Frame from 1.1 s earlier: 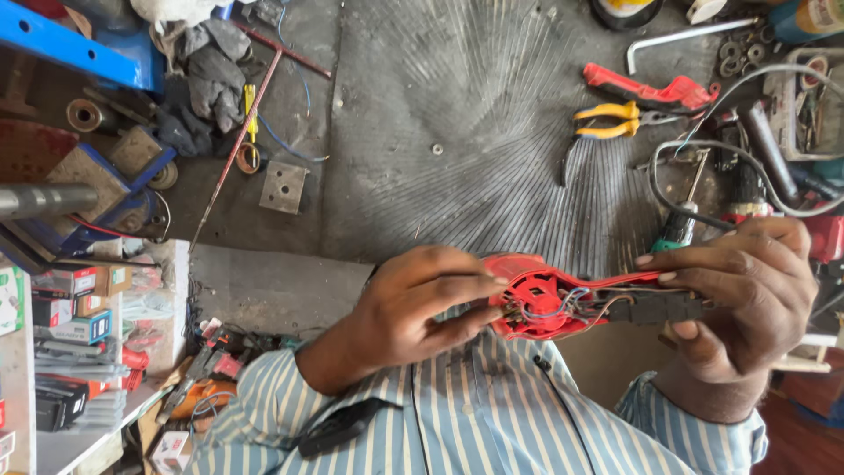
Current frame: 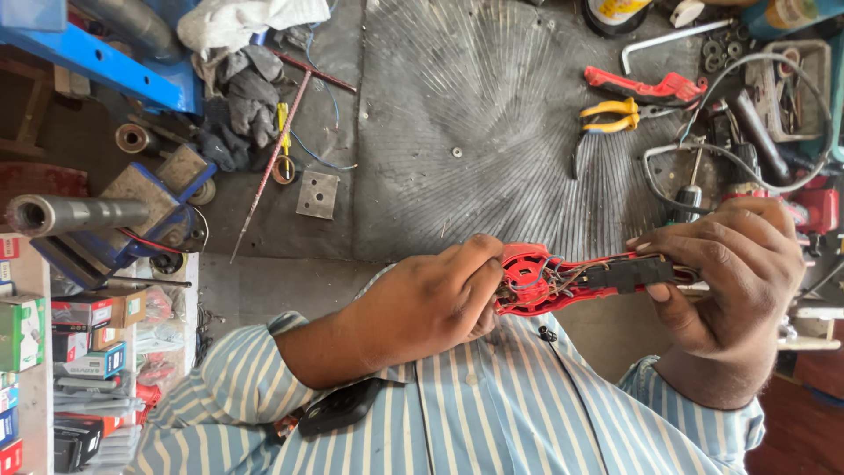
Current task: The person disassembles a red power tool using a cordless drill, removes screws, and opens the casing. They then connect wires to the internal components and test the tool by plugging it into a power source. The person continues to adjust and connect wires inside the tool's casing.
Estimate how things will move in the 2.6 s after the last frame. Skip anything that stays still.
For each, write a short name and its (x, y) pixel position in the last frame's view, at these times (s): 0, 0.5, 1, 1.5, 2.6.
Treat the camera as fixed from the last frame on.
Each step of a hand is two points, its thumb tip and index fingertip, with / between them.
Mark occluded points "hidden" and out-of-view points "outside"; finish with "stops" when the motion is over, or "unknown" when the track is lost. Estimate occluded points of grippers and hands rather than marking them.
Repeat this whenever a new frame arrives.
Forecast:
red power tool with open casing: (570, 280) (566, 265) (563, 258) (593, 237) (615, 268)
left hand: (482, 304)/(485, 270) (476, 300)/(485, 256) (503, 269)/(505, 225) (597, 262)/(577, 220) (624, 284)/(591, 253)
right hand: (640, 276)/(659, 247) (631, 261)/(647, 228) (637, 266)/(653, 235) (643, 238)/(683, 217) (665, 229)/(689, 226)

